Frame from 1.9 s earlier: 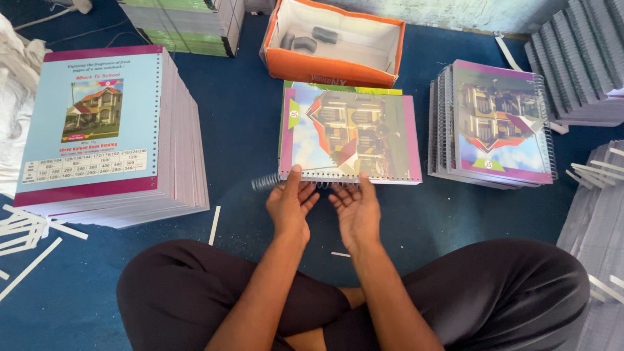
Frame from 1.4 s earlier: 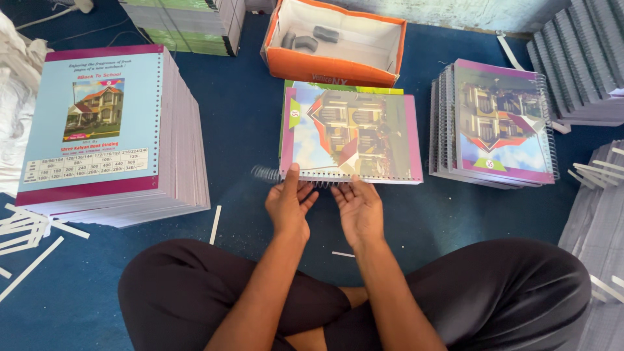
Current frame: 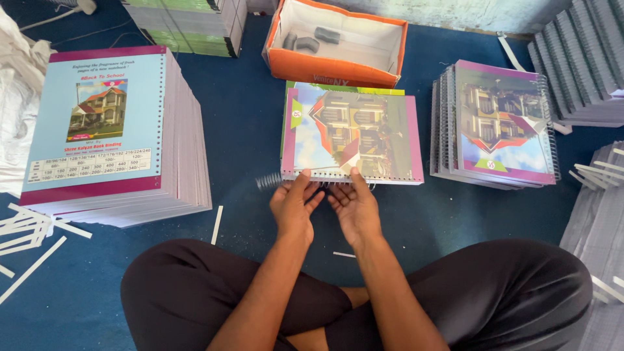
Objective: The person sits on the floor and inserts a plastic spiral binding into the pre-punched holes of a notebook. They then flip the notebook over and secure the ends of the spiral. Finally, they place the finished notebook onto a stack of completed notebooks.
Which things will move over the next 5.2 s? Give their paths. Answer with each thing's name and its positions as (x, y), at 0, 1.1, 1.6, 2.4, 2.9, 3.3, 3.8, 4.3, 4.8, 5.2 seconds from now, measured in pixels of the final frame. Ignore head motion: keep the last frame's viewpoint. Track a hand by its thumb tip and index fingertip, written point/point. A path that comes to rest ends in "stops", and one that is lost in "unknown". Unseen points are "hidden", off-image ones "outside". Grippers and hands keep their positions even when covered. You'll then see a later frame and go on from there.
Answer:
left hand: (305, 172)/(302, 178) (297, 172)/(294, 172) (321, 177)/(316, 174) (284, 169)/(292, 172) (290, 169)/(294, 171) (294, 166)/(298, 177) (295, 166)/(296, 175) (289, 167)/(298, 175) (282, 169)/(292, 173) (291, 172)/(291, 176)
right hand: (355, 172)/(346, 175) (376, 171)/(354, 174) (356, 170)/(345, 172) (345, 177)/(349, 180) (352, 171)/(347, 179) (372, 175)/(356, 176) (380, 174)/(364, 173) (380, 175)/(365, 174) (371, 174)/(363, 174) (379, 169)/(362, 176)

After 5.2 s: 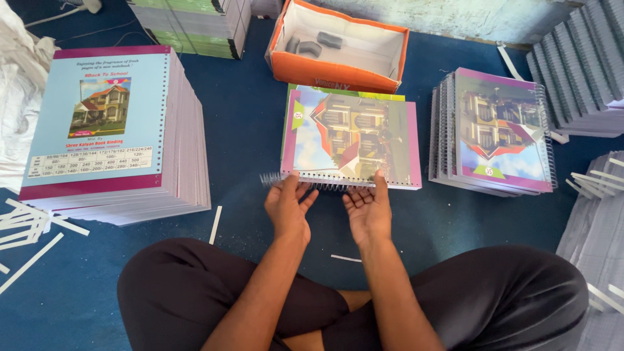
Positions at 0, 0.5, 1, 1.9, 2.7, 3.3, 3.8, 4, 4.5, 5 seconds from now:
left hand: (295, 173)/(294, 177) (291, 172)/(295, 174) (297, 171)/(300, 176) (297, 167)/(298, 181) (306, 173)/(304, 172) (307, 170)/(306, 176) (320, 174)/(316, 177) (313, 170)/(314, 179) (299, 168)/(301, 180) (304, 177)/(303, 174)
right hand: (382, 173)/(365, 179) (375, 179)/(364, 180) (361, 181)/(358, 180) (380, 180)/(368, 175) (386, 175)/(371, 183) (377, 173)/(366, 175) (374, 174)/(363, 179) (374, 182)/(367, 178) (393, 180)/(375, 178) (395, 177)/(369, 182)

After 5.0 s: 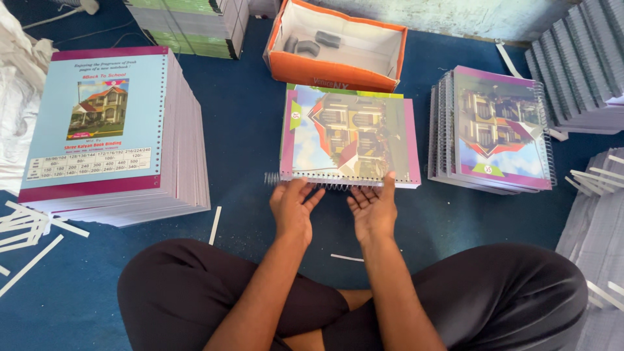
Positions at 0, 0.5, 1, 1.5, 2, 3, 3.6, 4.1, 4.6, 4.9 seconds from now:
left hand: (302, 176)/(301, 174) (308, 175)/(306, 172) (316, 179)/(314, 174) (300, 172)/(302, 173) (300, 171)/(301, 171) (303, 165)/(309, 174) (313, 171)/(316, 177) (304, 168)/(307, 178) (275, 171)/(284, 174) (279, 167)/(283, 169)
right hand: (393, 175)/(368, 181) (391, 172)/(370, 175) (379, 169)/(366, 178) (366, 171)/(360, 182) (374, 171)/(365, 179) (397, 182)/(380, 177) (397, 181)/(381, 178) (383, 177)/(373, 177) (383, 170)/(370, 176) (381, 178)/(374, 176)

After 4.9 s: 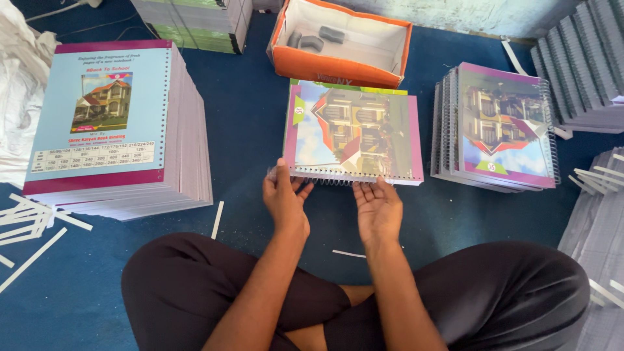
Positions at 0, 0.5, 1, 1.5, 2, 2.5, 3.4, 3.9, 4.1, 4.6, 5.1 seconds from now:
left hand: (281, 164)/(285, 166) (311, 165)/(309, 176) (319, 167)/(316, 174) (314, 165)/(315, 175) (332, 177)/(330, 177) (333, 177)/(336, 177) (317, 164)/(321, 170) (312, 161)/(317, 170) (300, 166)/(304, 163) (302, 162)/(308, 168) (311, 162)/(308, 175)
right hand: (384, 176)/(377, 173) (373, 178)/(373, 170) (368, 178)/(368, 175) (378, 175)/(369, 173) (392, 171)/(376, 175) (408, 174)/(390, 177) (397, 171)/(385, 175) (383, 174)/(384, 169) (383, 169)/(381, 176) (380, 174)/(377, 174) (379, 174)/(380, 173)

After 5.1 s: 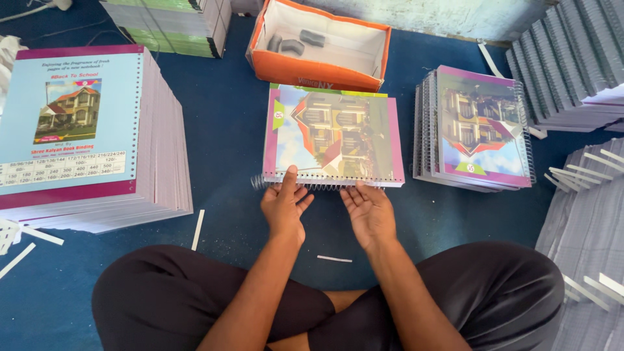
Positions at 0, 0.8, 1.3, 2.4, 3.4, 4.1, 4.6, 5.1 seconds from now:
left hand: (292, 168)/(291, 181) (303, 172)/(306, 176) (306, 172)/(310, 176) (286, 169)/(288, 179) (315, 174)/(309, 176) (318, 174)/(318, 181) (283, 176)/(285, 174) (280, 167)/(282, 176)
right hand: (361, 179)/(362, 177) (354, 178)/(355, 181) (354, 180)/(354, 181) (390, 178)/(374, 177) (381, 176)/(373, 174) (359, 180)/(362, 178) (363, 176)/(360, 175) (360, 181)/(361, 176)

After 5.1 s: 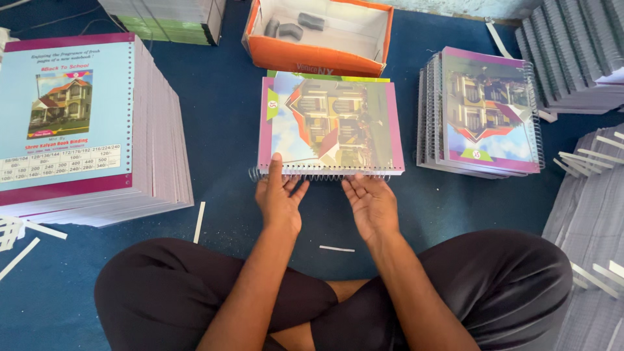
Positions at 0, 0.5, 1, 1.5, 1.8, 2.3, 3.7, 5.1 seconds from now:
left hand: (278, 160)/(281, 169) (300, 162)/(298, 174) (299, 161)/(297, 173) (285, 164)/(288, 166) (287, 159)/(293, 169) (318, 168)/(316, 176) (297, 165)/(301, 165) (276, 163)/(285, 164)
right hand: (360, 173)/(361, 168) (372, 165)/(361, 171) (389, 166)/(371, 174) (393, 165)/(371, 172) (361, 176)/(364, 171) (359, 175)/(362, 171) (370, 161)/(365, 171) (355, 164)/(353, 174)

